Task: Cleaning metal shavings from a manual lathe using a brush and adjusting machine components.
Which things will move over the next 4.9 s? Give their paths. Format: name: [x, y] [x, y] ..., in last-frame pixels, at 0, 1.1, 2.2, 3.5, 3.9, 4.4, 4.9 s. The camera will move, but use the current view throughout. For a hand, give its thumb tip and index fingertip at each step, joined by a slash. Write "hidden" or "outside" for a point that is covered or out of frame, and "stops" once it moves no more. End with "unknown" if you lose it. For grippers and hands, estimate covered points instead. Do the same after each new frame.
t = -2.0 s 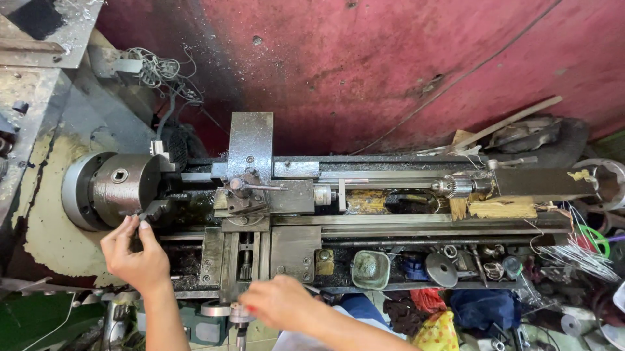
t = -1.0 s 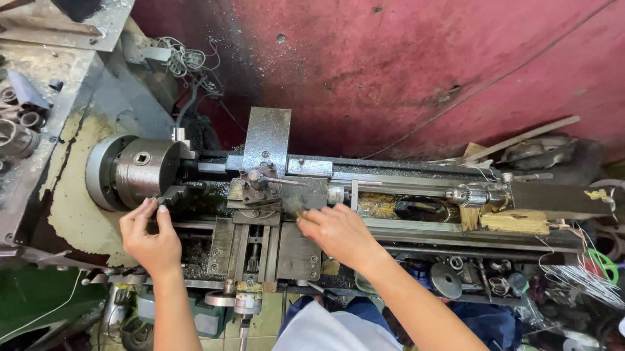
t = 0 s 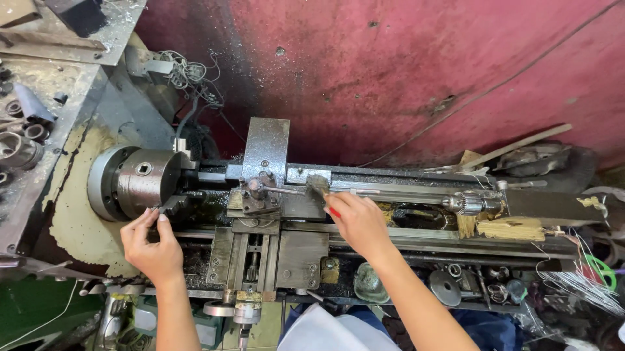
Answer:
red-handled paintbrush: [325, 197] [331, 235] [335, 243] [350, 249] [334, 174] [303, 164] [331, 161]
right hand: [329, 211]/[325, 203] [331, 246]/[329, 232] [336, 255]/[337, 239] [354, 265]/[354, 250] [339, 172]/[339, 169] [306, 160]/[307, 163] [335, 153]/[336, 156]

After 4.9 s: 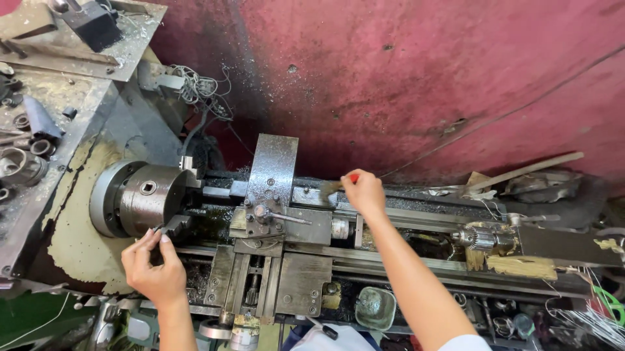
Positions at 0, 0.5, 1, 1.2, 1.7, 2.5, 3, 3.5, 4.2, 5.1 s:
red-handled paintbrush: [340, 184] [351, 186] [348, 189] [354, 183] [338, 187] [307, 185] [290, 173] [298, 121] [284, 150] [271, 168]
right hand: [344, 177]/[344, 180] [359, 178]/[359, 183] [352, 183]/[353, 187] [358, 177]/[360, 180] [345, 181]/[345, 183] [313, 180]/[313, 180] [287, 165]/[292, 166] [301, 116]/[305, 117] [285, 141]/[289, 141] [270, 159]/[273, 158]

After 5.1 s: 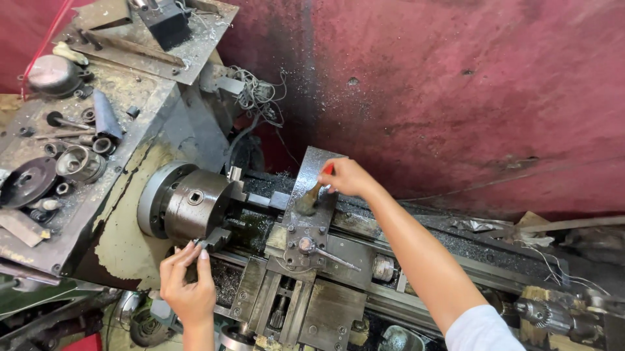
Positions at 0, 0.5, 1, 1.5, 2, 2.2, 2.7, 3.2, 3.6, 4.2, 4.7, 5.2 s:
red-handled paintbrush: [316, 188] [335, 142] [308, 190] [322, 144] [316, 195] [335, 161] [324, 191] [357, 153] [338, 203] [362, 151] [310, 200] [330, 148]
right hand: [317, 179]/[320, 178] [339, 143]/[342, 139] [308, 180]/[311, 182] [325, 144]/[327, 139] [319, 186]/[320, 188] [340, 157]/[341, 158] [329, 180]/[330, 183] [362, 149]/[364, 151] [342, 195]/[344, 194] [368, 152]/[368, 150] [314, 192]/[316, 195] [335, 151]/[336, 146]

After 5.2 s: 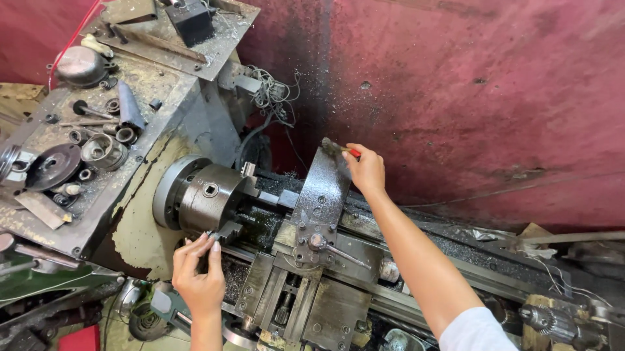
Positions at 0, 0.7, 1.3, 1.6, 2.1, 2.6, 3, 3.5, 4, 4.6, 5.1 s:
red-handled paintbrush: [341, 149] [351, 168] [365, 201] [384, 231] [380, 227] [398, 229] [371, 224] [384, 206] [366, 221] [388, 219] [400, 234]
right hand: [345, 153]/[346, 147] [357, 160]/[359, 162] [376, 193]/[375, 195] [384, 232]/[386, 233] [386, 224]/[387, 220] [406, 221]/[407, 224] [376, 217]/[377, 220] [393, 199]/[393, 202] [371, 214]/[373, 218] [396, 212]/[396, 214] [408, 225]/[408, 230]

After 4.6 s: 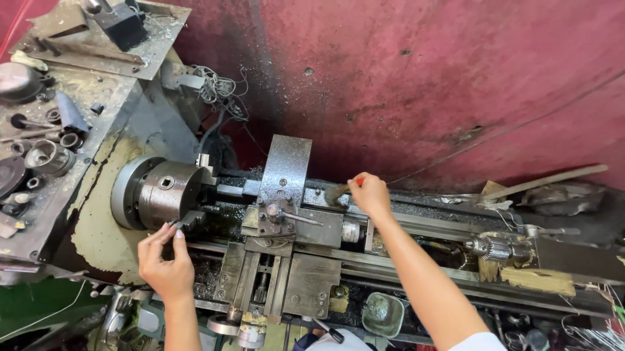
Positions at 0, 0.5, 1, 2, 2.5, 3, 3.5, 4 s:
red-handled paintbrush: [345, 189] [356, 200] [372, 200] [478, 219] [442, 219] [378, 249] [480, 271] [383, 271]
right hand: [350, 181]/[352, 184] [361, 190]/[363, 195] [379, 191]/[380, 195] [487, 208]/[493, 210] [450, 218]/[447, 217] [375, 251]/[375, 241] [478, 271]/[481, 270] [390, 273]/[388, 269]

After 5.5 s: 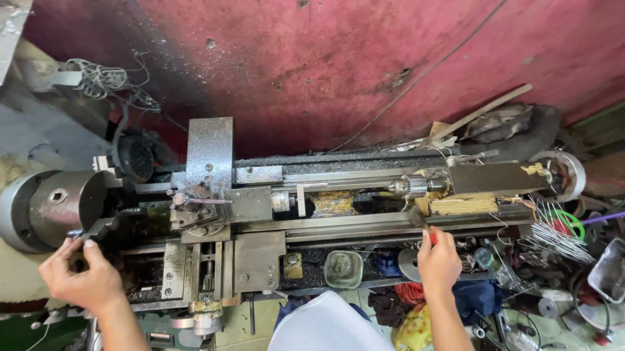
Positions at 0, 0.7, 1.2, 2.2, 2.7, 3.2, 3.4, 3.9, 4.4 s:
red-handled paintbrush: [424, 225] [289, 241] [261, 236] [362, 232] [423, 226] [322, 232] [285, 235] [267, 232] [323, 234]
right hand: [426, 235]/[432, 230] [292, 250]/[289, 242] [261, 246]/[265, 245] [372, 234]/[372, 233] [426, 236]/[430, 231] [326, 238]/[327, 233] [285, 245]/[286, 238] [271, 230]/[273, 228] [330, 238]/[330, 235]

